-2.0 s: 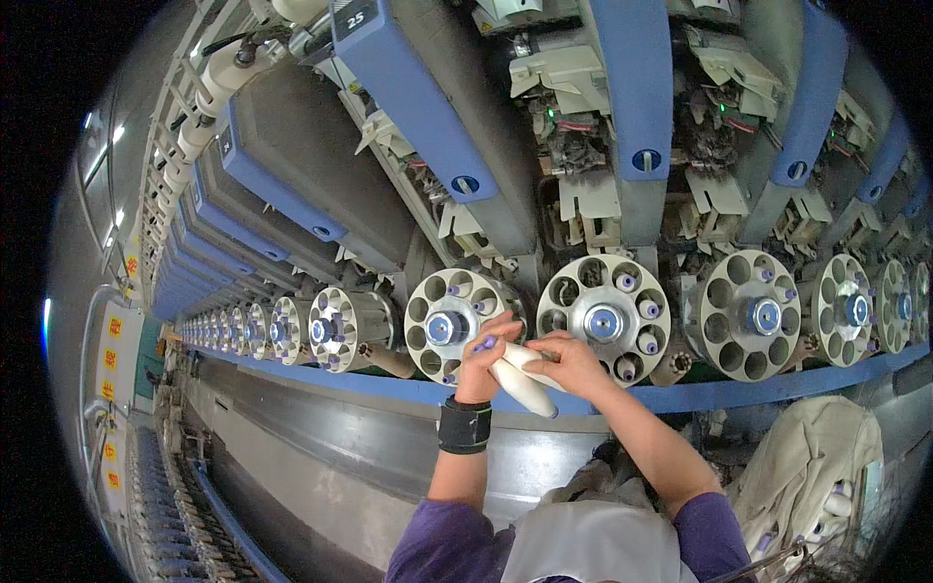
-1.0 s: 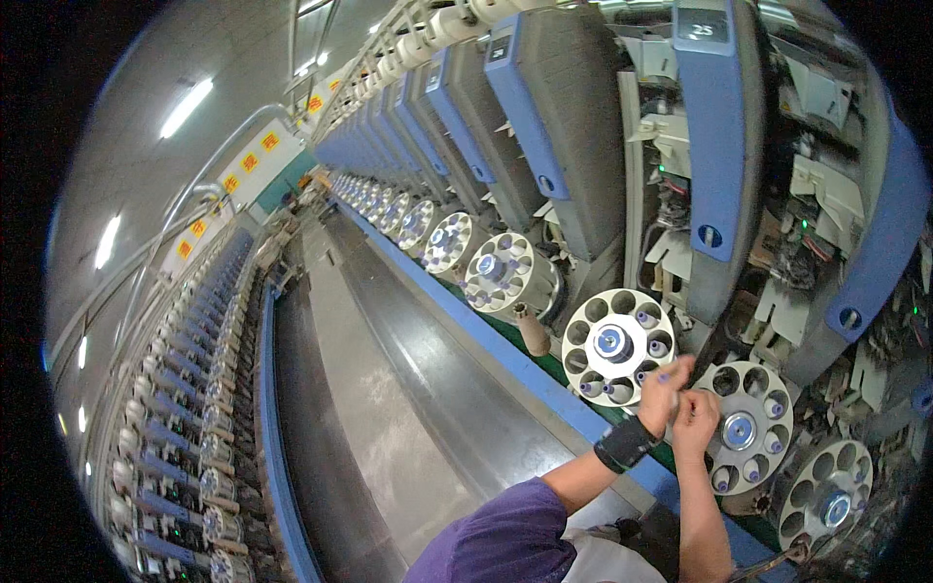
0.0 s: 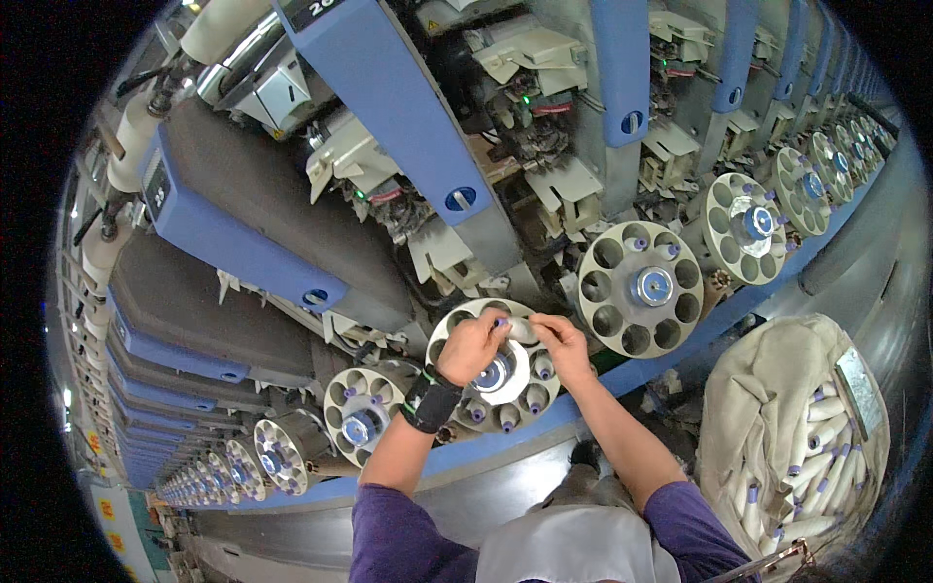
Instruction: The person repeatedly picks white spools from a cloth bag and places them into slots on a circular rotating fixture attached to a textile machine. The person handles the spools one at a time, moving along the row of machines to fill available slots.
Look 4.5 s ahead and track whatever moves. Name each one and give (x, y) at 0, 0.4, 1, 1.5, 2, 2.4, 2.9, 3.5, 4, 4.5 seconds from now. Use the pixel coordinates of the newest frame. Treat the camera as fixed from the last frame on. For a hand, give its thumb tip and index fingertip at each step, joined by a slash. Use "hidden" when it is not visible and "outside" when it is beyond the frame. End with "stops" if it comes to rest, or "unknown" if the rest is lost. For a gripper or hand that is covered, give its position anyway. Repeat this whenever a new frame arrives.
cloth bag of spools on a cart: (793, 434) (793, 434) (820, 440) (865, 407) (865, 374) (852, 364) (929, 380) (929, 380) (903, 338) (882, 322)
white yarn spool: hidden hidden hidden (881, 397) (865, 327) (920, 366) outside (887, 373) (915, 320) (849, 275)
white yarn spool: hidden hidden hidden hidden hidden (871, 347) (932, 354) (927, 377) hidden (928, 287)
white yarn spool: hidden hidden hidden (805, 424) (825, 369) (818, 355) (891, 349) (860, 386) (896, 334) (847, 313)
left hand: (507, 328)/(502, 323) (471, 299)/(495, 282) (766, 371)/(771, 358) (834, 392)/(834, 365) (847, 347)/(837, 336) (842, 352)/(835, 336) (902, 315)/(904, 316) (876, 388)/(878, 376) (902, 315)/(903, 309) (846, 278)/(846, 270)
right hand: (536, 329)/(533, 323) (486, 318)/(485, 317) (830, 378)/(857, 330) (902, 405)/(905, 389) (871, 344)/(875, 336) (921, 364)/(915, 357) unknown

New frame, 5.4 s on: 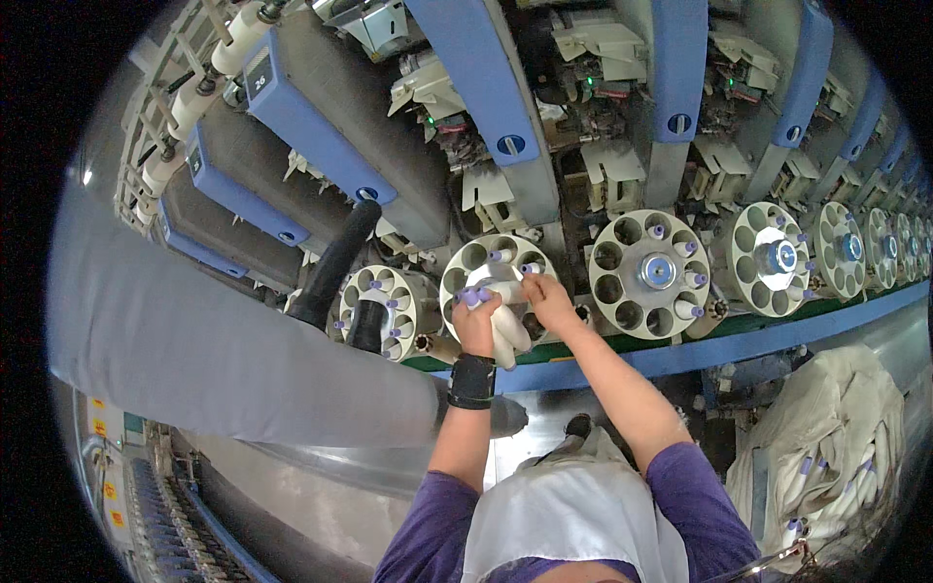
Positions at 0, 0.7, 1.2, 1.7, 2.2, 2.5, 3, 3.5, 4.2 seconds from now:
white yarn spool: (510, 324) (467, 304) (517, 303) (517, 303) (517, 303) (517, 303) hidden hidden hidden
white yarn spool: (499, 341) (486, 337) (489, 334) (454, 306) hidden hidden hidden hidden hidden
left hand: (497, 297)/(490, 292) (441, 292)/(453, 294) (468, 298)/(485, 280) (458, 294)/(464, 280) (470, 265)/(497, 269) (501, 279)/(499, 290) (579, 231)/(581, 227) (872, 468)/(875, 454) (868, 471)/(887, 434)
right hand: (526, 283)/(527, 279) (511, 323)/(514, 307) (527, 289)/(523, 299) (468, 307)/(466, 306) (610, 240)/(616, 238) (685, 281)/(687, 280) (629, 291)/(632, 274) (837, 513)/(839, 524) (821, 521)/(839, 516)

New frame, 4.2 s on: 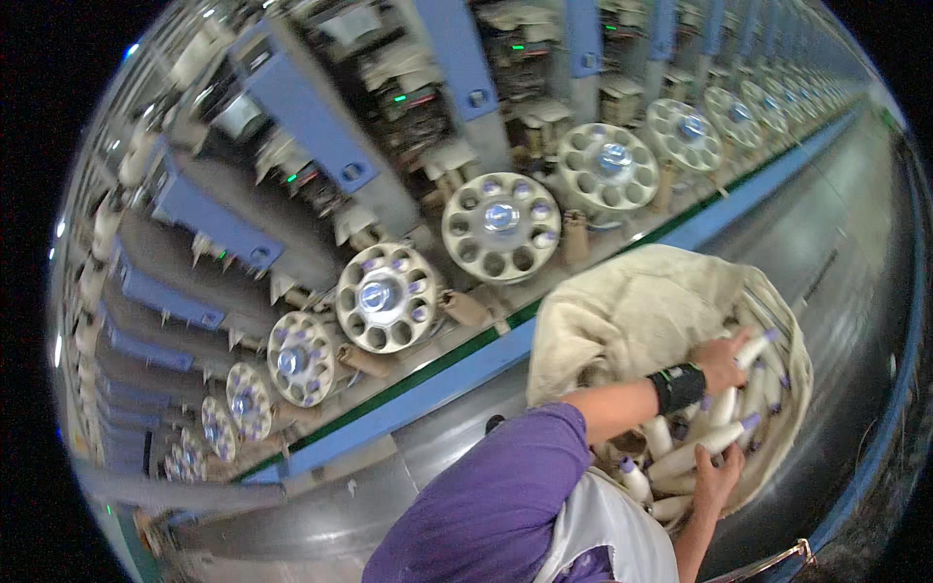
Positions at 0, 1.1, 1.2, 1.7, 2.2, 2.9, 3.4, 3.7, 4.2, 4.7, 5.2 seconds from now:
cloth bag of spools on a cart: (671, 372) (671, 372) (671, 372) (671, 372) (671, 372) (671, 372) (671, 372) (671, 372) (681, 373) (722, 321) (741, 285)
white yarn spool: (700, 450) (389, 349) (395, 352) (373, 333) hidden hidden hidden hidden hidden hidden hidden
white yarn spool: (748, 354) (359, 366) (356, 365) (355, 347) (348, 339) (347, 322) hidden hidden hidden hidden hidden
white yarn spool: (723, 404) (355, 389) (352, 386) (350, 373) (366, 366) (337, 349) (351, 340) hidden hidden hidden hidden
white yarn spool: hidden hidden hidden hidden hidden hidden hidden hidden (749, 407) (784, 327) (845, 280)
left hand: (739, 376)/(749, 323) (347, 372)/(356, 354) (346, 370)/(353, 351) (362, 350)/(361, 336) (324, 338)/(334, 331) (309, 341)/(312, 336) (330, 342)/(334, 337) (354, 300)/(365, 297) (719, 361)/(735, 338) (747, 342)/(736, 333) (812, 265)/(805, 257)
right hand: (704, 449)/(734, 434) (400, 366)/(397, 337) (394, 357)/(396, 336) (376, 324)/(378, 328) (371, 342)/(373, 328) (358, 343)/(352, 331) (350, 303)/(351, 314) (385, 289)/(388, 274) (760, 382)/(764, 384) (774, 339)/(788, 338) (853, 294)/(860, 287)

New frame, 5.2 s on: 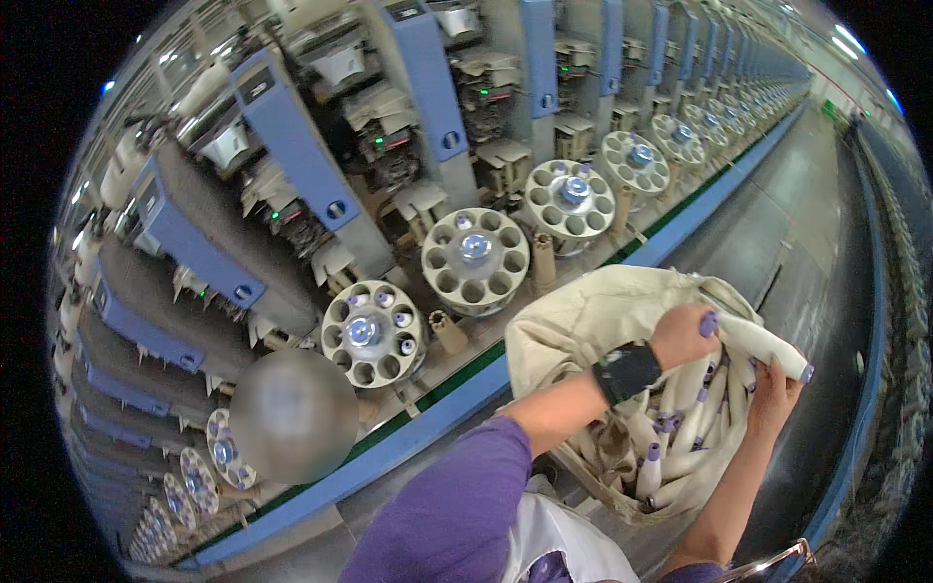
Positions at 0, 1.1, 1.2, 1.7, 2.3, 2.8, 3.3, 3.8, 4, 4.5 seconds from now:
cloth bag of spools on a cart: (641, 386) (641, 386) (641, 386) (641, 386) (641, 386) (641, 386) (641, 386) (641, 386) (641, 386) (660, 368)
white yarn spool: (761, 344) (371, 384) (361, 379) (370, 360) hidden hidden hidden hidden hidden hidden
white yarn spool: (691, 376) (365, 393) (362, 390) (352, 382) (321, 369) (334, 359) hidden hidden hidden hidden
white yarn spool: (671, 391) (351, 401) (351, 399) (336, 398) (322, 387) (328, 381) (335, 380) hidden hidden hidden
left hand: (713, 337)/(706, 328) (362, 387)/(360, 378) (364, 383)/(360, 375) (329, 382)/(330, 376) (307, 368)/(306, 364) (291, 370)/(302, 373) (318, 365)/(322, 366) (320, 356)/(322, 352) (358, 312)/(363, 306) (681, 371)/(692, 338)
right hand: (773, 359)/(785, 344) (362, 358)/(367, 355) (364, 339)/(363, 347) (363, 348)/(366, 356) (309, 355)/(313, 357) (339, 356)/(345, 355) (344, 361)/(353, 365) (374, 331)/(371, 326) (381, 327)/(381, 308) (735, 339)/(744, 326)

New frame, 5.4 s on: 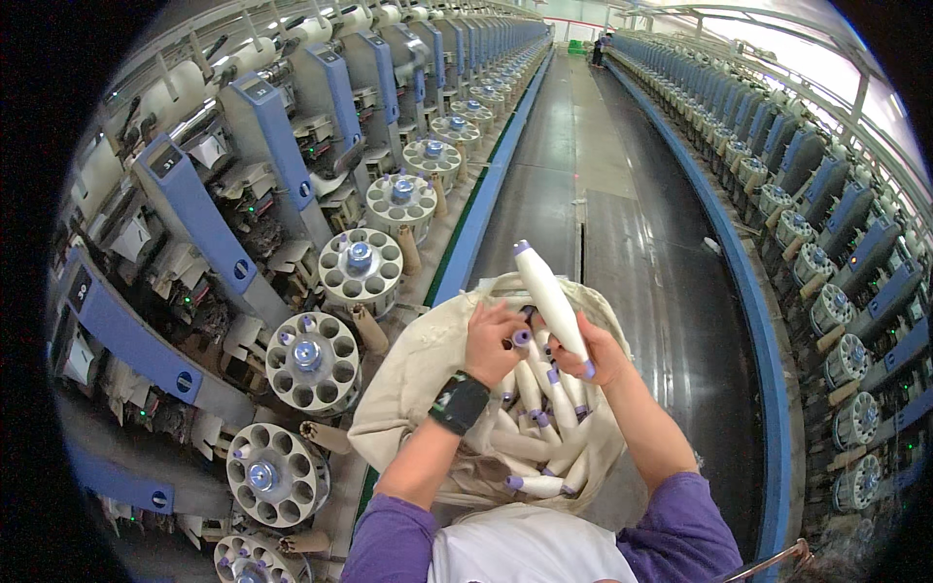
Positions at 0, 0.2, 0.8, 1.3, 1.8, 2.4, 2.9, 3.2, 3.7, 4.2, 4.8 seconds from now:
white yarn spool: (553, 306) (491, 305) (287, 457) (267, 424) (264, 438) (264, 438) (264, 438) (264, 438) (264, 438) (264, 438) hidden
white yarn spool: (520, 347) (422, 348) (304, 483) (286, 476) (274, 466) (287, 447) (287, 447) (287, 447) (287, 447) (287, 447) hidden
white yarn spool: (504, 382) (420, 396) (308, 518) (298, 502) (297, 476) (299, 470) (300, 474) (300, 469) (340, 473) (309, 466) hidden
left hand: (524, 348)/(526, 333) (393, 364)/(400, 332) (262, 502)/(261, 486) (257, 488)/(256, 475) (260, 471)/(256, 459) (264, 489)/(246, 473) (271, 496)/(274, 485) (266, 478)/(269, 473) (295, 471)/(302, 457) (305, 472)/(321, 452) (218, 461)/(214, 453)
right hand: (587, 309)/(543, 324) (520, 304)/(492, 321) (308, 364)/(315, 378) (267, 414)/(265, 405) (253, 453)/(258, 452) (296, 432)/(302, 433) (317, 464)/(314, 461) (297, 460)/(297, 459) (295, 440)/(299, 442) (314, 494)/(317, 497) (311, 431)/(303, 423)

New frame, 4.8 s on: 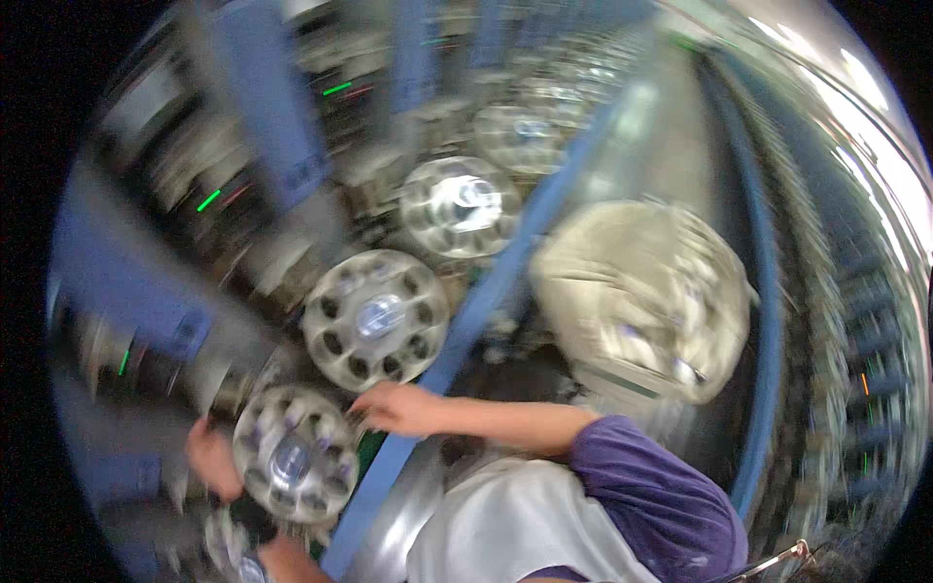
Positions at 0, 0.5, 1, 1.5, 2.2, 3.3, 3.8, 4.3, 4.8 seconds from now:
white yarn spool: hidden hidden (702, 287) (710, 269) (547, 265) (396, 291) (415, 307) (459, 282) (416, 312)
white yarn spool: hidden hidden (637, 310) (677, 266) (524, 301) (396, 309) (422, 374) (485, 361) (428, 355)
left hand: (224, 426)/(219, 413) (684, 321)/(686, 318) (655, 275)/(629, 266) (682, 253)/(677, 249) (510, 291)/(492, 272) (383, 269)/(356, 273) (373, 347)/(368, 336) (455, 318)/(463, 329) (376, 355)/(387, 345)
right hand: (373, 425)/(360, 408) (694, 308)/(698, 305) (711, 278)/(704, 277) (711, 258)/(701, 251) (529, 260)/(505, 265) (430, 314)/(411, 297) (452, 311)/(438, 320) (475, 271)/(476, 304) (423, 325)/(407, 312)

